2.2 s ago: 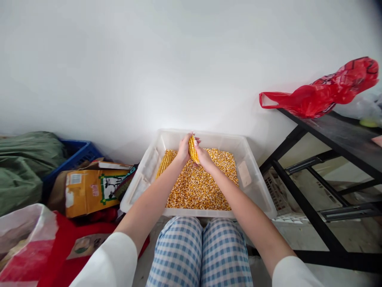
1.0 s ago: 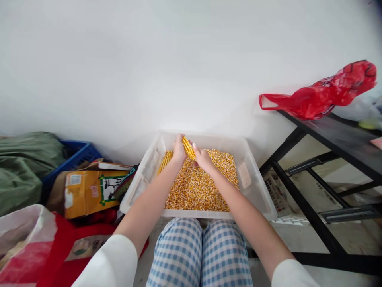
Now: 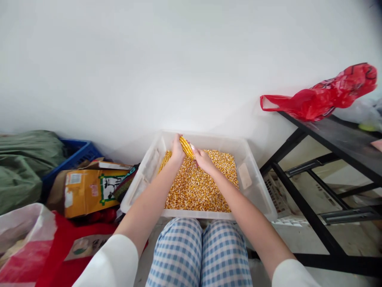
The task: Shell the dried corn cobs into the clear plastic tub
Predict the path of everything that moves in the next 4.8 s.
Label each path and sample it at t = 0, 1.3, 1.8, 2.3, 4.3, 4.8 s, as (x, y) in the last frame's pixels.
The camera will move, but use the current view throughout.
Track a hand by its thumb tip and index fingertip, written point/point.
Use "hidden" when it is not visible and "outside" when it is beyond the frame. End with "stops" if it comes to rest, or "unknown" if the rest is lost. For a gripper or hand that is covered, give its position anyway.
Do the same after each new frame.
partly shelled yellow corn cob: (187, 147) (188, 149) (187, 148) (187, 146) (190, 151) (193, 152)

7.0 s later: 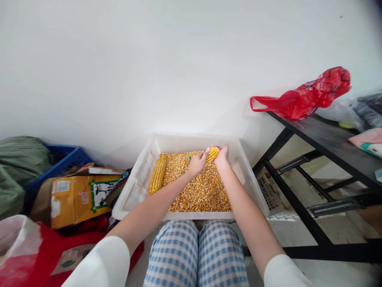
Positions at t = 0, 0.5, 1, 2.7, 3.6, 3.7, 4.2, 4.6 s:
left hand: (209, 150)/(209, 160) (204, 146)/(209, 155) (208, 149)/(210, 158) (207, 150)/(208, 160) (209, 164)/(206, 158) (209, 164)/(206, 159) (216, 165)/(212, 163) (212, 165)/(209, 157)

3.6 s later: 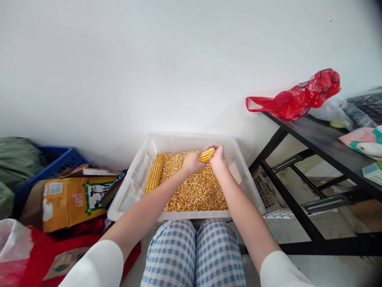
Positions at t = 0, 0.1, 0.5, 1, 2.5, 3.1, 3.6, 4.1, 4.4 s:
right hand: (220, 145)/(215, 147) (220, 145)/(215, 147) (223, 138)/(215, 144) unknown

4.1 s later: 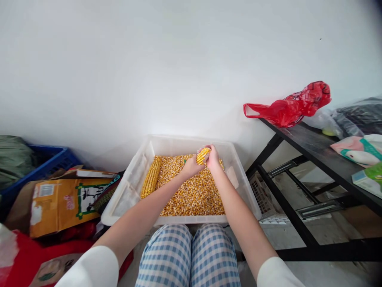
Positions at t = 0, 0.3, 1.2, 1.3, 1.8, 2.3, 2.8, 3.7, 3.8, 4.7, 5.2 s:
partly shelled yellow corn cob: (202, 156) (199, 154) (199, 154) (200, 154) (198, 162) (205, 167) (200, 154) (195, 147) (195, 147) (197, 152) (197, 152)
left hand: (203, 166)/(201, 161) (205, 164)/(202, 162) (205, 164)/(201, 163) (205, 165)/(201, 164) (200, 171)/(196, 171) (205, 176)/(201, 176) (205, 164)/(202, 161) (199, 156)/(196, 150) (198, 157)/(195, 151) (198, 161)/(195, 156) (198, 162)/(195, 157)
right hand: (214, 142)/(207, 146) (206, 141)/(203, 144) (207, 144)/(203, 147) (207, 146)/(204, 149) (205, 152)/(204, 160) (221, 147)/(211, 152) (219, 142)/(208, 148) (203, 144)/(200, 141) (203, 144)/(200, 142) (203, 148)/(201, 148) (204, 148)/(202, 149)

